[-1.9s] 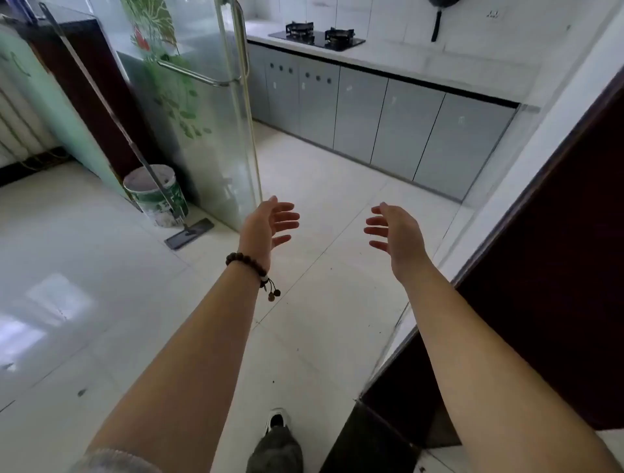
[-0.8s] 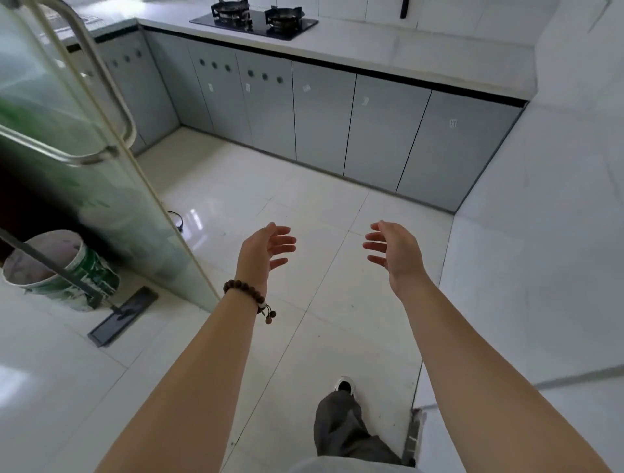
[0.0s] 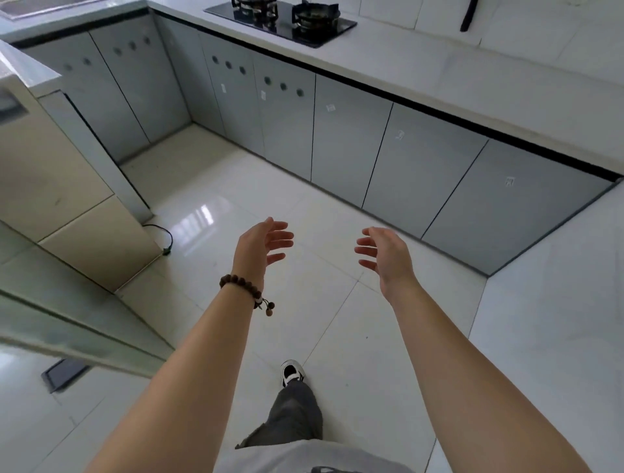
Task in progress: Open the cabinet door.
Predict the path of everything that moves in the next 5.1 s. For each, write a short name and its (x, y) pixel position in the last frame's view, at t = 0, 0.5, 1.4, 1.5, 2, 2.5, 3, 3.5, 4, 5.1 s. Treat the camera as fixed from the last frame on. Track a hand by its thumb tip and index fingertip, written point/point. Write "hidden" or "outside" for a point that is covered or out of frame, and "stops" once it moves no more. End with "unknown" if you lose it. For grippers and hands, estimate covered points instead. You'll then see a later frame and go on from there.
grey cabinet door with black frame: hidden hidden (90, 141) (90, 141) (90, 141) (90, 141) (90, 141) (90, 141) (90, 141) (86, 126)
left hand: (270, 222)/(289, 228) (237, 117)/(251, 122) (217, 46)/(227, 51) (210, 45)/(220, 49) (161, 14)/(172, 18) (132, 4)/(142, 7) outside outside (22, 2)/(29, 3) (39, 60)/(36, 67)
right hand: (371, 231)/(362, 235) (323, 122)/(316, 128) (276, 47)/(273, 52) (267, 45)/(264, 49) (215, 10)/(213, 12) (178, 1)/(177, 2) outside outside outside (7, 21)/(8, 24)

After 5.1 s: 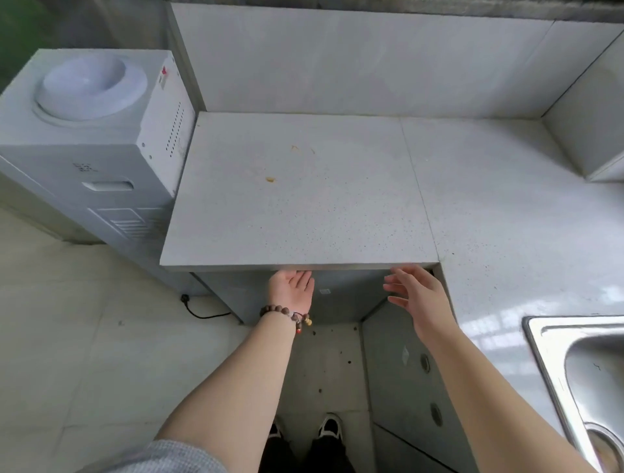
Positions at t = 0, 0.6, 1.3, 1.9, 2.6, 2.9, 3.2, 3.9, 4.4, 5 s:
grey cabinet door with black frame: (249, 293) (252, 300) (224, 335) (200, 342) (190, 340) stops
grey cabinet door with black frame: (348, 293) (348, 293) (348, 293) (348, 293) (371, 287) (371, 289) (368, 293) (384, 335) (414, 348) (411, 362)
left hand: (296, 276)/(304, 269) (294, 307)/(300, 297) (208, 391)/(218, 378) (128, 399)/(147, 390) (215, 308)/(220, 300) (221, 314)/(228, 305) (245, 310)/(255, 302) (314, 312)/(326, 309) (344, 320)/(356, 319) (318, 305)/(329, 303)
right hand: (399, 272)/(391, 272) (385, 287)/(376, 284) (287, 303)/(282, 306) (242, 314)/(236, 317) (322, 285)/(321, 270) (323, 290)/(324, 267) (334, 314)/(334, 297) (392, 365)/(392, 360) (453, 395)/(454, 369) (405, 326)/(400, 312)

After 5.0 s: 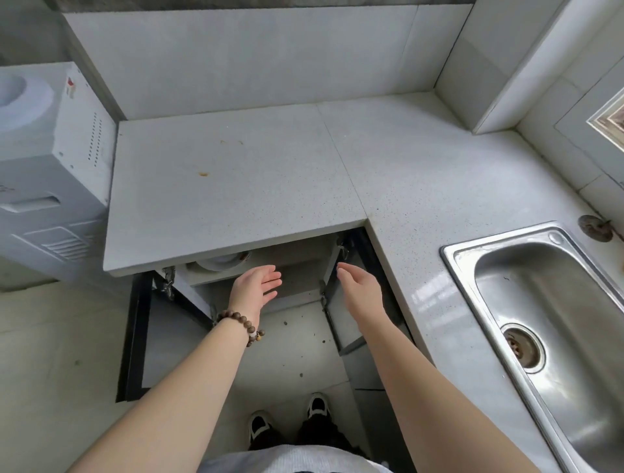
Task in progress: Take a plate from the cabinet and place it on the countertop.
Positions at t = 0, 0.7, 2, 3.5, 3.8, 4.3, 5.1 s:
round white plate with orange fruit motif: (220, 259) (220, 259) (223, 246) (243, 291) (242, 312) (277, 291) (474, 280)
left hand: (265, 272)/(275, 268) (190, 287)/(197, 278) (210, 262)/(197, 257) (220, 310)/(211, 294) (212, 331)/(207, 311) (238, 301)/(239, 280) (435, 250)/(450, 240)
right hand: (341, 270)/(337, 261) (282, 258)/(273, 257) (246, 242)/(249, 237) (266, 276)/(269, 273) (270, 292)/(265, 291) (321, 271)/(311, 270) (526, 310)/(518, 308)

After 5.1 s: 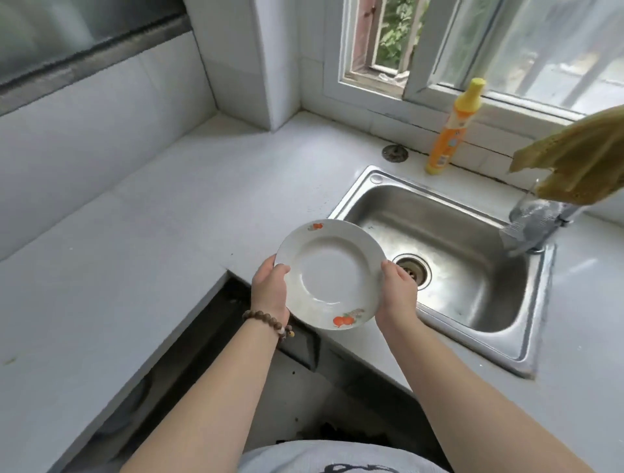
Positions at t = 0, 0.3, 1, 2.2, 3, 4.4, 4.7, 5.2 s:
round white plate with orange fruit motif: (331, 274) (415, 315) outside outside outside outside hidden hidden
left hand: (287, 271)/(294, 252) (365, 288)/(378, 274) (552, 382)/(576, 382) (598, 266)/(609, 265) (595, 265)/(598, 262) (357, 282)/(364, 275) (278, 321)/(279, 310) (167, 440)/(164, 421)
right hand: (380, 266)/(372, 271) (465, 327)/(453, 326) outside outside outside (441, 277)/(434, 270) (358, 283)/(348, 277) (242, 343)/(231, 342)

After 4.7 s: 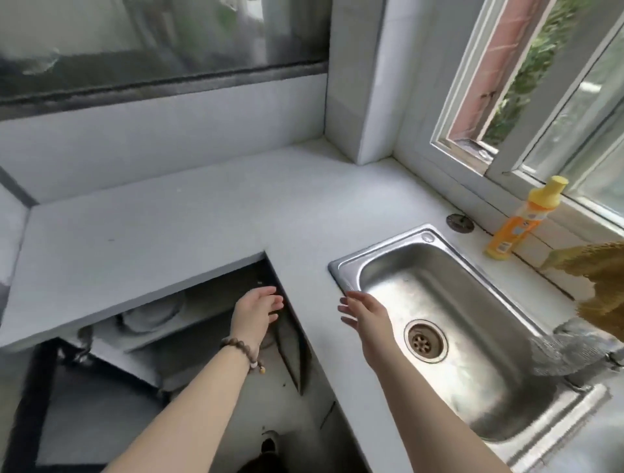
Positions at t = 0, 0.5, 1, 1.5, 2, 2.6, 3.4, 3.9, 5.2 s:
scalloped white plate with red patterns: (152, 312) (152, 312) (152, 312) (152, 312) (152, 312) (152, 312) (155, 308) (155, 306) (161, 344)
left hand: (270, 297)/(276, 290) (155, 333)/(160, 321) (105, 327)/(111, 316) (84, 344)/(88, 334) (108, 353)/(110, 343) (138, 343)/(141, 335) (139, 321)/(129, 318) (140, 320)/(126, 317) (137, 372)/(128, 363)
right hand: (349, 303)/(344, 295) (237, 299)/(230, 294) (184, 291)/(177, 288) (151, 304)/(144, 305) (168, 320)/(161, 320) (185, 312)/(180, 313) (177, 296)/(183, 286) (178, 298)/(176, 288) (184, 324)/(189, 315)

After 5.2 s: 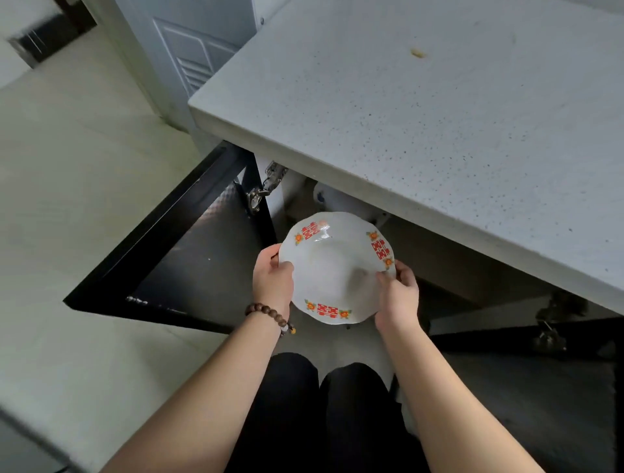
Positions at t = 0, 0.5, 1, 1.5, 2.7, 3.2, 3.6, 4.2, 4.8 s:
scalloped white plate with red patterns: (336, 267) (346, 333) outside hidden hidden hidden hidden hidden hidden
left hand: (287, 269)/(287, 248) (259, 310)/(267, 281) (356, 339)/(413, 302) (617, 391)/outside unknown
right hand: (376, 266)/(389, 257) (403, 333)/(412, 316) (597, 423)/(600, 392) outside unknown

